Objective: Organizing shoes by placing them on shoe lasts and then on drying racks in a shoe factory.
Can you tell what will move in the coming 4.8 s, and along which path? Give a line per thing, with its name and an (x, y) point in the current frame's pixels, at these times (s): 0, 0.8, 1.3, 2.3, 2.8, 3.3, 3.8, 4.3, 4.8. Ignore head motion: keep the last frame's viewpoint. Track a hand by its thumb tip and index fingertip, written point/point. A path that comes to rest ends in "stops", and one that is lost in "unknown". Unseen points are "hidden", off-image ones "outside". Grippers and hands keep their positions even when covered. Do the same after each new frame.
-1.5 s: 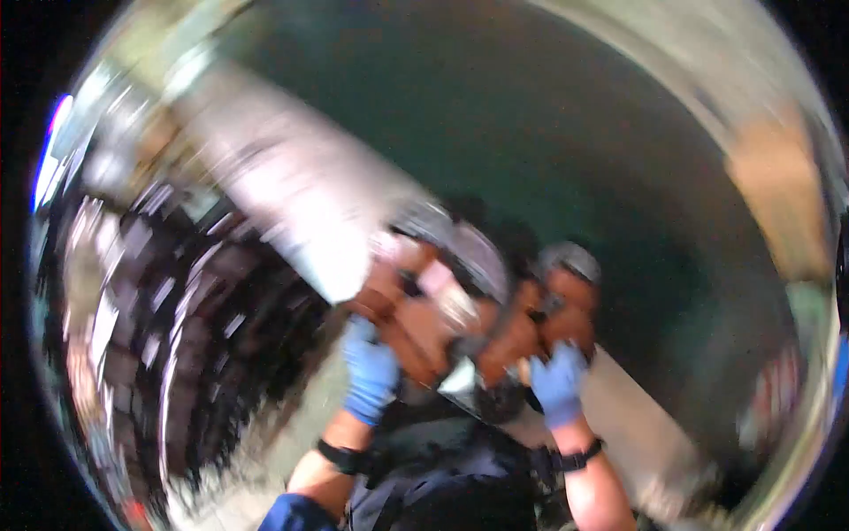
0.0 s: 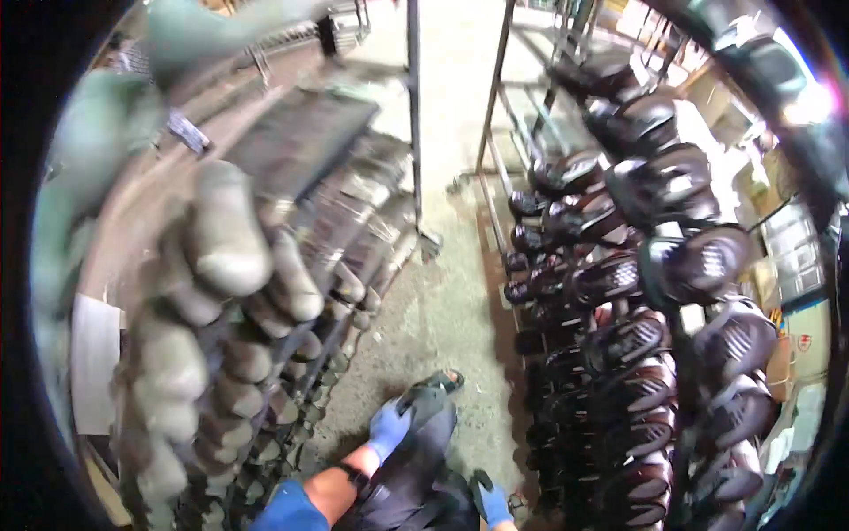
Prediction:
wheeled rack of green shoe lasts: (272, 299) (272, 299) (100, 354) (120, 285) (82, 198) (101, 160) (100, 141) (93, 153) (81, 176)
right hand: (476, 484)/(477, 480) outside (123, 95)/outside (237, 41)/(241, 46) (187, 49)/(189, 54) (163, 71)/(159, 81) (131, 92)/(132, 102) (106, 121)/(104, 128) (88, 154)/(85, 162)

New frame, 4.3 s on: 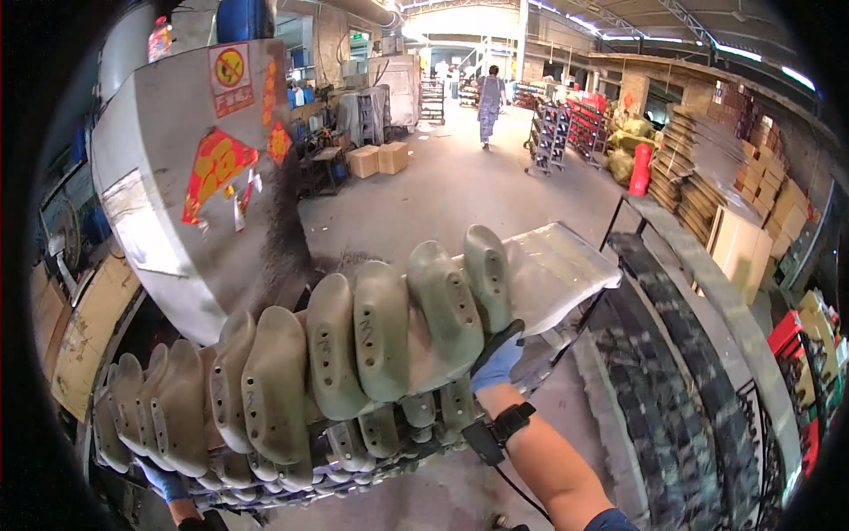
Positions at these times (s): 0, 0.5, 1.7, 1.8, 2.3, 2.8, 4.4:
wheeled rack of green shoe lasts: (352, 385) (382, 277) (423, 196) (423, 195) (455, 138) (453, 131) hidden
left hand: (139, 450)/(139, 425) (223, 359)/(228, 333) (396, 156)/(388, 154) (376, 155)/(364, 160) (412, 146)/(407, 151) (435, 117)/(431, 120) (494, 139)/(494, 142)
right hand: (519, 316)/(506, 305) (498, 192)/(482, 193) (483, 130)/(476, 131) (486, 135)/(480, 137) (481, 115)/(478, 119) (481, 103)/(475, 103) (490, 158)/(487, 160)

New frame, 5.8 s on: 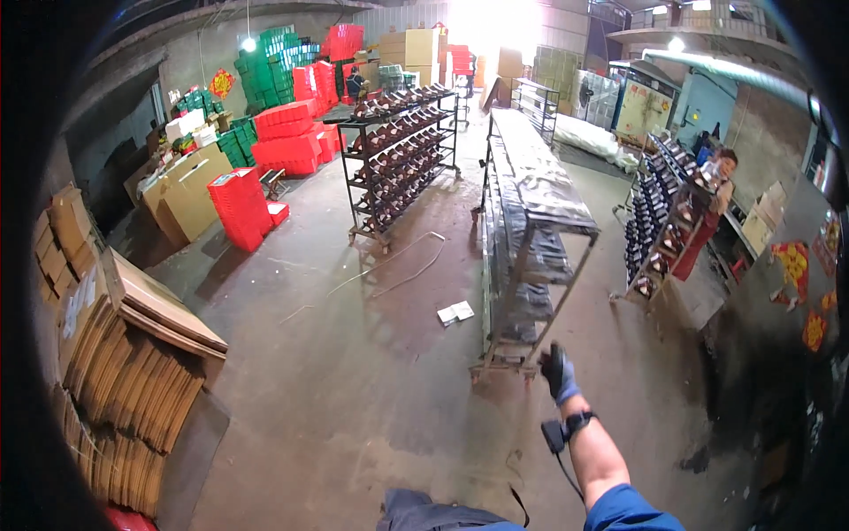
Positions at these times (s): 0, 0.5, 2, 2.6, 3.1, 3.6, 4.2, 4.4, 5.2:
empty wheeled rack with taped padded shelves: (528, 239) (566, 209) (569, 174) (570, 172) (607, 169) (626, 160) (630, 146) (626, 140) (662, 204)
left hand: (372, 484)/(369, 480) (376, 294)/(372, 299) (519, 118)/(523, 122) (548, 114)/(549, 116) (586, 114)/(588, 117) (550, 102)/(549, 105) (559, 103)/(557, 103) (558, 97)/(555, 96) (561, 94)/(561, 92)
right hand: (571, 350)/(567, 348) (591, 212)/(599, 221) (626, 151)/(629, 154) (656, 149)/(656, 154) (598, 129)/(596, 129) (607, 120)/(611, 122) (617, 127)/(622, 126) (614, 123)/(619, 122) (611, 129)/(613, 131)

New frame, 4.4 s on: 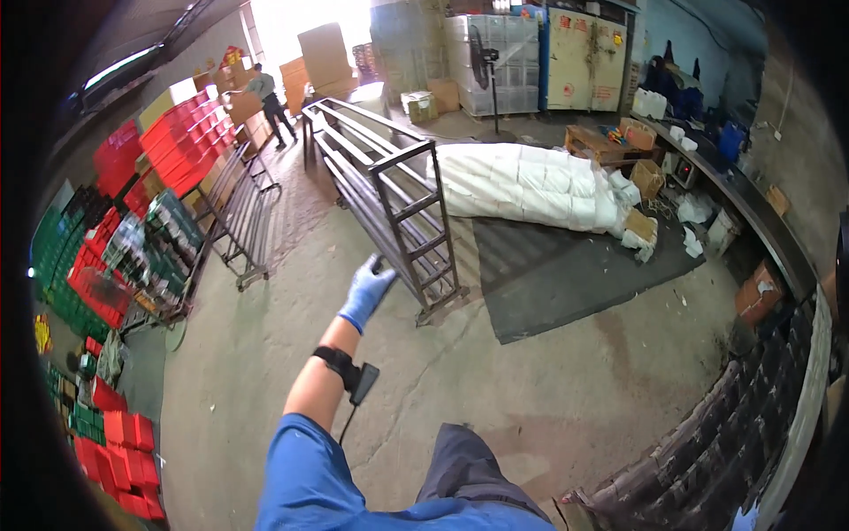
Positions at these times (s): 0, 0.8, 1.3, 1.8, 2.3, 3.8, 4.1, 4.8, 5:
empty wheeled rack with taped padded shelves: (736, 445) (740, 459) (740, 459) (769, 402) (785, 390) (794, 420) (795, 414) (794, 419) (790, 429)
empty black metal bar rack: (385, 202) (401, 190) (540, 194) (642, 227) (703, 236) (762, 228) (760, 227) (808, 262) (827, 279)
left hand: (400, 272)/(385, 254) (407, 167)/(403, 154) (605, 197)/(599, 168) (678, 209)/(675, 194) (740, 221)/(733, 209) (779, 211)/(775, 205) (778, 209)/(775, 201) (836, 344)/(835, 348) unknown
right hand: (739, 504)/(758, 492) (706, 433)/(712, 438) (743, 364)/(754, 361) (811, 323)/(822, 313) (818, 335)/(827, 329) unknown

